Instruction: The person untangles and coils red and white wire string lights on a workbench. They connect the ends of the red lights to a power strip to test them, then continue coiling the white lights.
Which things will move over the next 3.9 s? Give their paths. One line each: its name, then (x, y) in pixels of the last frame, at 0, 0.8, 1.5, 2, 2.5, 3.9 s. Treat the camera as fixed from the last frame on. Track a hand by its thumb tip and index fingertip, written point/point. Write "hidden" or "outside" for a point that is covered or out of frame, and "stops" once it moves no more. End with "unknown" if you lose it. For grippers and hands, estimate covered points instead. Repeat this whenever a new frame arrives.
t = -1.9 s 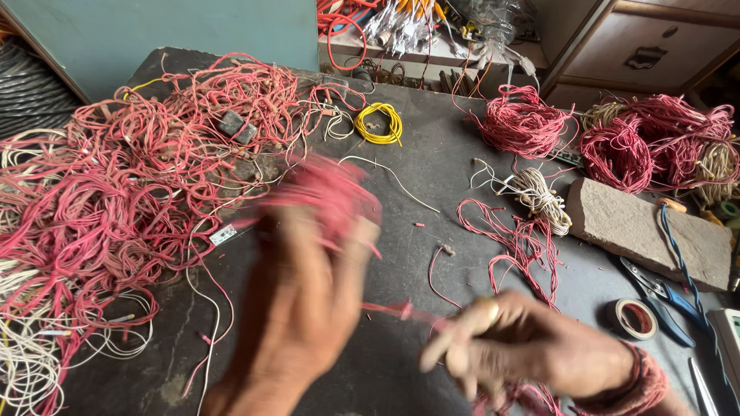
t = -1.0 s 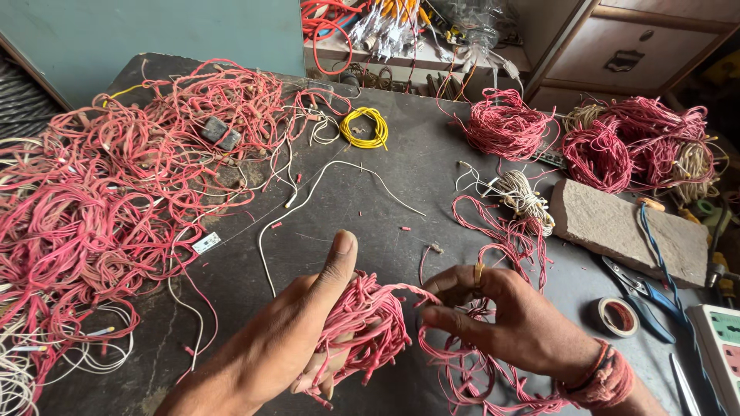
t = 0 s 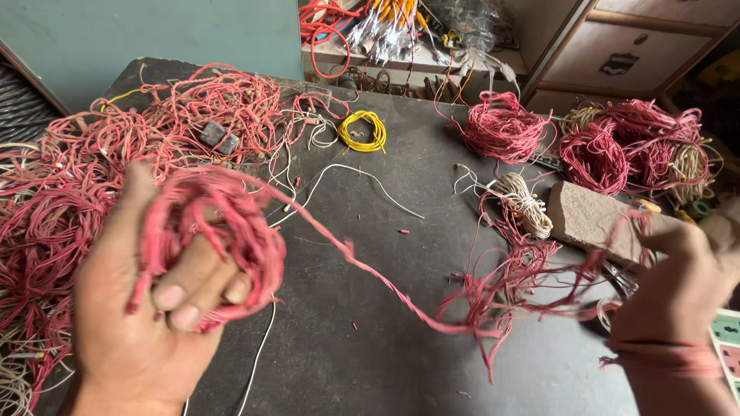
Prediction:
coil of red string lights: (215, 243) (221, 220) (335, 283) (170, 248) (249, 255) (371, 310)
left hand: (119, 170)/(187, 222) (145, 198)/(194, 188) (301, 220)/(351, 272) (50, 177)/(140, 224) (175, 180)/(225, 256) (373, 267)/(350, 315)
right hand: (626, 247)/(645, 236) (369, 377)/(389, 368) (524, 222)/(510, 234) (649, 211)/(676, 193) (437, 273)/(432, 284) (447, 274)/(430, 249)

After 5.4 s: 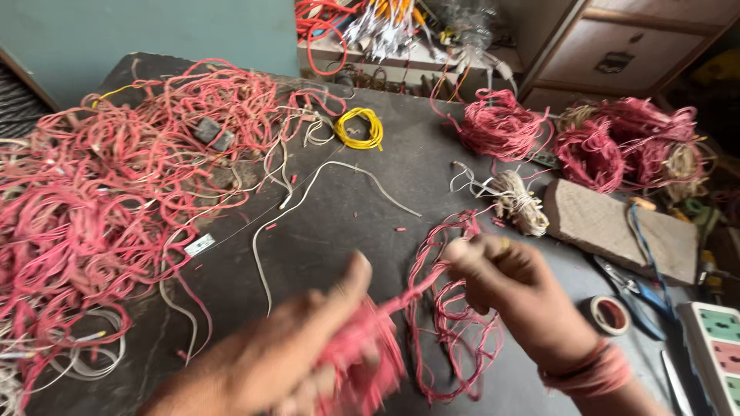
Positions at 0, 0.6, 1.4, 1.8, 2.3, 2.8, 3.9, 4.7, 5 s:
coil of red string lights: (361, 356) (266, 196) (340, 315) (323, 313) (182, 243) (298, 308) (422, 365) (348, 239) (365, 289)
left hand: (341, 266)/(338, 340) (326, 218)/(295, 216) (284, 215)/(283, 346) (305, 249)/(277, 342) (98, 171)/(123, 246) (232, 225)/(288, 302) (396, 297)/(392, 347) (395, 249)/(373, 263) (381, 254)/(351, 291)
right hand: (460, 261)/(455, 283) (380, 345)/(378, 321) (438, 293)/(453, 266) (563, 227)/(560, 243) (704, 211)/(699, 211) (414, 282)/(405, 294) (456, 280)/(456, 288) (410, 348)/(393, 334) (410, 368)/(401, 315)

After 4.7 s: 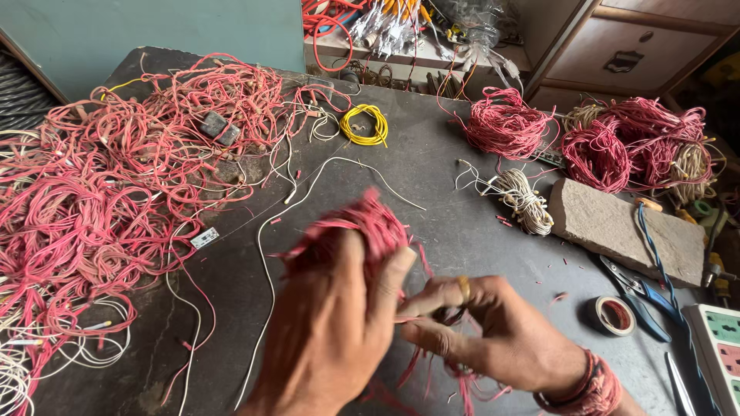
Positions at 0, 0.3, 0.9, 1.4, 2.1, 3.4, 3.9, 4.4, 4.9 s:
coil of red string lights: (353, 235) (369, 285) (282, 261) (299, 261) (292, 264) (301, 274) (392, 356) (268, 216) (199, 213)
left hand: (400, 245)/(377, 259) (386, 250)/(355, 287) (244, 186)/(285, 241) (283, 188)/(299, 250) (281, 199)/(283, 260) (290, 199)/(297, 259) (372, 280)/(357, 372) (158, 165)/(247, 163) (60, 178)/(166, 188)
right hand: (413, 345)/(396, 330) (413, 364)/(405, 311) (605, 211)/(581, 219) (585, 239)/(587, 197) (700, 227)/(677, 223) (453, 325)/(457, 251) (441, 289)/(436, 286) (420, 307)/(413, 290) (475, 242)/(435, 265)

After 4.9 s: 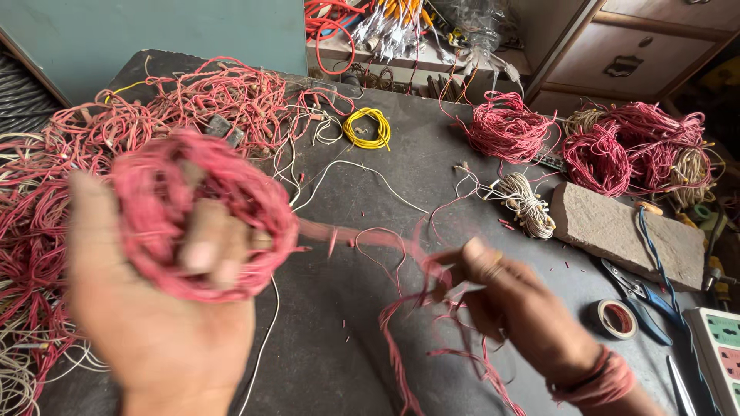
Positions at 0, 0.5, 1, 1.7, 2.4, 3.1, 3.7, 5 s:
coil of red string lights: (205, 216) (76, 226) (204, 247) (124, 234) (326, 285) (299, 227) (389, 359) (361, 325)
left hand: (69, 182)/(173, 192) outside/(0, 230) (87, 165)/(195, 207) (46, 249)/(77, 257) (277, 209)/(314, 270) (214, 193)/(288, 186) (388, 299)/(370, 364) (353, 307)/(379, 315)
right hand: (478, 245)/(437, 268) (708, 241)/(673, 234) (535, 241)/(574, 243) (488, 261)/(476, 256) (448, 284)/(464, 218) (389, 333)/(391, 327) (450, 292)/(448, 273) (494, 291)/(479, 281)

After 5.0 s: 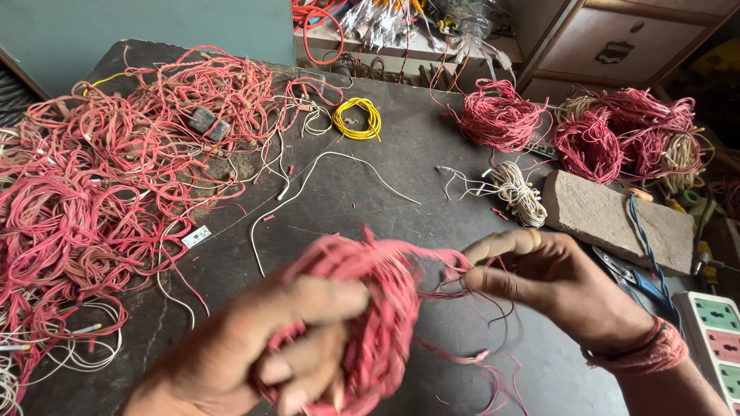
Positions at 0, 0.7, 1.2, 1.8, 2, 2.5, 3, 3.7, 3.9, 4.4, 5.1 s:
coil of red string lights: (353, 318) (299, 286) (332, 302) (199, 243) (160, 239) (307, 306) (239, 195) (325, 282) (290, 272) (311, 282) (168, 230)
left hand: (343, 299)/(370, 307) (300, 245)/(298, 272) (336, 265)/(310, 309) (148, 188)/(161, 203) (94, 189)/(114, 195) (250, 256)/(206, 339) (301, 211)/(300, 199) (353, 266)/(324, 295) (313, 254)/(281, 289) (331, 278)/(307, 299) (151, 180)/(135, 198)
right hand: (487, 280)/(471, 271) (535, 231)/(535, 212) (419, 278)/(423, 262) (581, 245)/(601, 256) (615, 233)/(643, 248) (390, 300)/(387, 268) (406, 368)/(387, 371) (459, 308)/(444, 293) (518, 257)/(504, 243) (501, 276)/(502, 207) (509, 271)/(503, 254)

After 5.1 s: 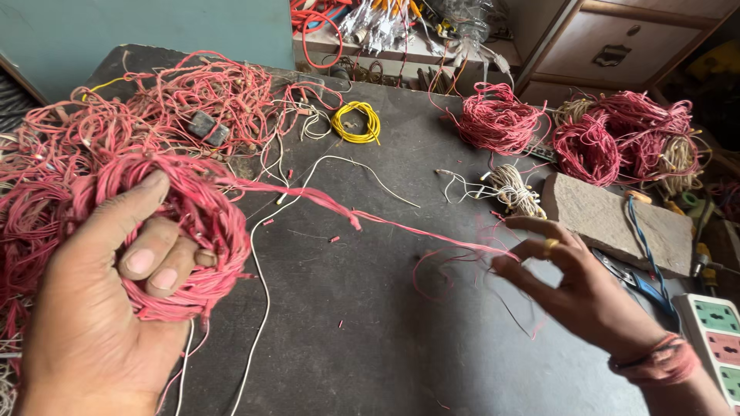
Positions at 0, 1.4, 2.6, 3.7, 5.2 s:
coil of red string lights: (168, 235) (370, 223) (335, 254) (356, 261) (341, 255)
left hand: (151, 185)/(135, 203) (399, 247)/(380, 233) (503, 265)/(465, 237) (482, 273)/(475, 283) (412, 272)/(392, 294)
right hand: (509, 273)/(503, 257) outside/(734, 255) (547, 286)/(533, 286) (591, 261)/(580, 238) outside

